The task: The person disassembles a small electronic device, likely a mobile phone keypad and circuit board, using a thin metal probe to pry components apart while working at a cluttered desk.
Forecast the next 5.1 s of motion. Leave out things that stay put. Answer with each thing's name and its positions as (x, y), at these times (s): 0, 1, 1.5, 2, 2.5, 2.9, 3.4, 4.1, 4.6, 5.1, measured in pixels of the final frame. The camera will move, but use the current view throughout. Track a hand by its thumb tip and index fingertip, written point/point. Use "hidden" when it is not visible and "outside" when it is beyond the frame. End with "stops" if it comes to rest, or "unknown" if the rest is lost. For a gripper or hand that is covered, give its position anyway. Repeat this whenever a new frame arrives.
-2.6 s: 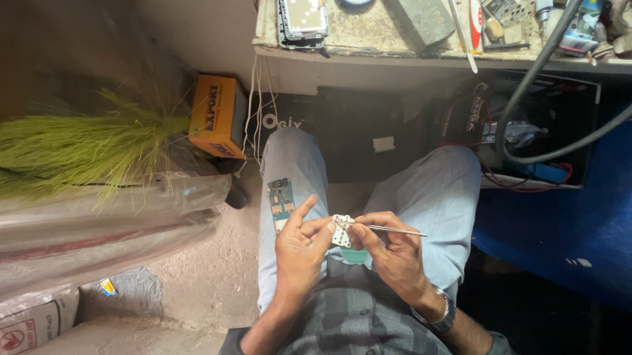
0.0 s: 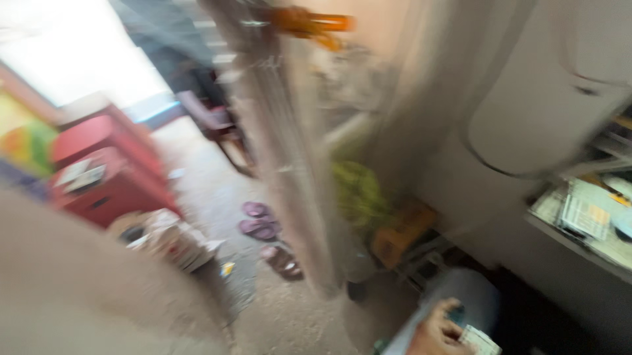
white keypad membrane: (479, 342) outside outside outside (437, 354) (435, 351) (435, 349) (435, 350) (460, 340) (480, 340)
left hand: (469, 345)/(452, 299) outside/(430, 310) outside/(426, 311) (437, 353)/(425, 310) (435, 351)/(424, 308) (432, 349)/(422, 306) (432, 349)/(421, 305) (433, 349)/(422, 305) (457, 344)/(445, 300) (477, 344)/(479, 335)
right hand: (575, 332)/(564, 327) outside outside outside outside outside outside outside outside outside

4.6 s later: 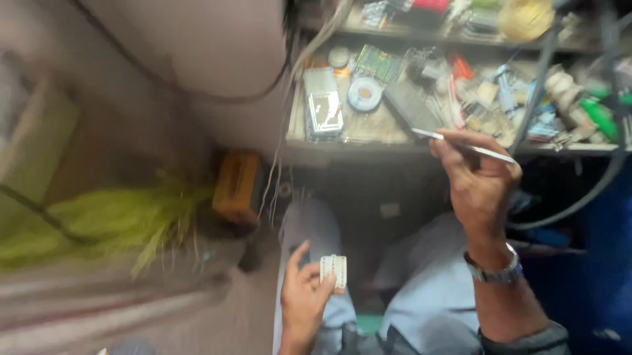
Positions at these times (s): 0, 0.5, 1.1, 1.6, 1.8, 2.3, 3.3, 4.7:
metal tweezers: (464, 146) (373, 301) (375, 321) (388, 290) (387, 280) (387, 277) stops
left hand: (332, 278)/(308, 247) (337, 275)/(337, 264) (331, 276)/(334, 270) (330, 275)/(333, 271) (332, 277)/(334, 272) (335, 278)/(336, 273) (339, 281)/(317, 253) (339, 283)/(319, 254)
right hand: (435, 147)/(440, 138) (366, 301)/(358, 286) (362, 314)/(353, 301) (370, 296)/(369, 281) (374, 288)/(371, 272) (374, 284)/(372, 271) (376, 276)/(374, 265) (375, 281)/(375, 268)

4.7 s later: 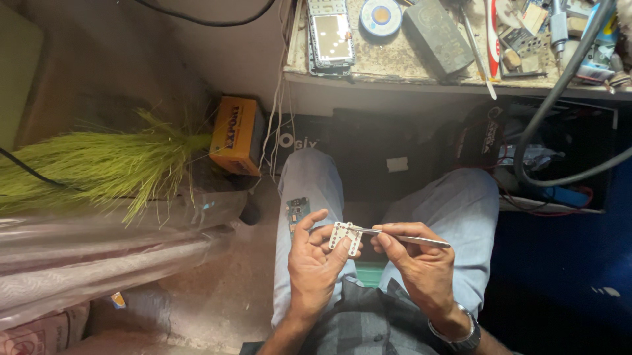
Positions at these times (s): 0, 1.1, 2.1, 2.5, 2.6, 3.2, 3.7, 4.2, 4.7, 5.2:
white keypad membrane: (346, 239) (346, 239) (347, 236) (352, 228) (357, 228) (379, 227) (384, 230) (380, 234) stops
metal tweezers: (400, 237) (402, 241) (482, 51) (476, 64) stops
left hand: (346, 242)/(325, 212) (346, 243)/(324, 213) (346, 240)/(320, 209) (351, 232)/(325, 200) (355, 233)/(328, 201) (363, 237)/(343, 205) (369, 239)/(352, 208) (369, 241)/(348, 208) (368, 240)/(342, 205) (354, 233)/(341, 207)
right hand: (385, 241)/(385, 228) (385, 244)/(386, 229) (480, 56)/(498, 33) (423, 150)/(427, 139) (394, 203)/(390, 194) (400, 228)/(395, 232) (405, 227)/(400, 237) (401, 230)/(394, 239) (397, 234)/(390, 245) (396, 234)/(390, 244)

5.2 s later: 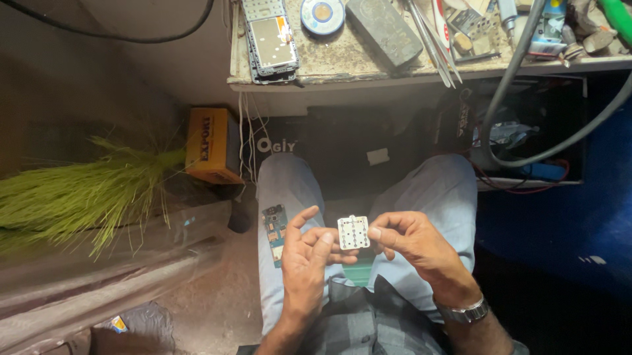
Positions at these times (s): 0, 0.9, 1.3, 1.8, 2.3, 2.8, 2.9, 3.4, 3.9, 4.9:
left hand: (328, 236)/(316, 209) (340, 242)/(319, 211) (338, 241)/(319, 212) (343, 244)/(312, 211) (345, 246)/(313, 210) (345, 247)/(313, 211) (346, 248)/(314, 211) (347, 250)/(313, 211) (344, 247)/(311, 210) (345, 242)/(311, 206)
right hand: (372, 231)/(369, 241) (370, 234)/(368, 243) (369, 234)/(368, 246) (366, 237)/(359, 241) (361, 234)/(356, 240) (365, 230)/(354, 235) (363, 230)/(355, 235) (356, 234)/(351, 238) (362, 234)/(355, 239) (367, 228)/(358, 227)

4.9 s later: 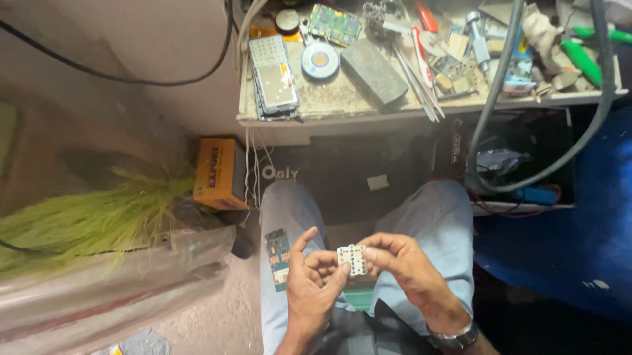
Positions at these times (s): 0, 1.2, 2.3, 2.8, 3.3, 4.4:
white keypad membrane: (353, 260) (354, 263) (415, 236) (390, 245) (345, 258) (347, 263)
blue phone circuit board: (278, 259) (278, 259) (278, 259) (278, 258) (304, 257) (300, 263)
left hand: (345, 269)/(313, 232) (348, 269)/(316, 234) (278, 256)/(251, 235) (287, 267)/(261, 242) (285, 264)/(305, 233) (294, 279)/(297, 236)
right hand: (366, 255)/(358, 254) (385, 249)/(381, 233) (430, 248)/(422, 249) (405, 256)/(400, 259) (361, 275)/(359, 271) (361, 275)/(363, 278)

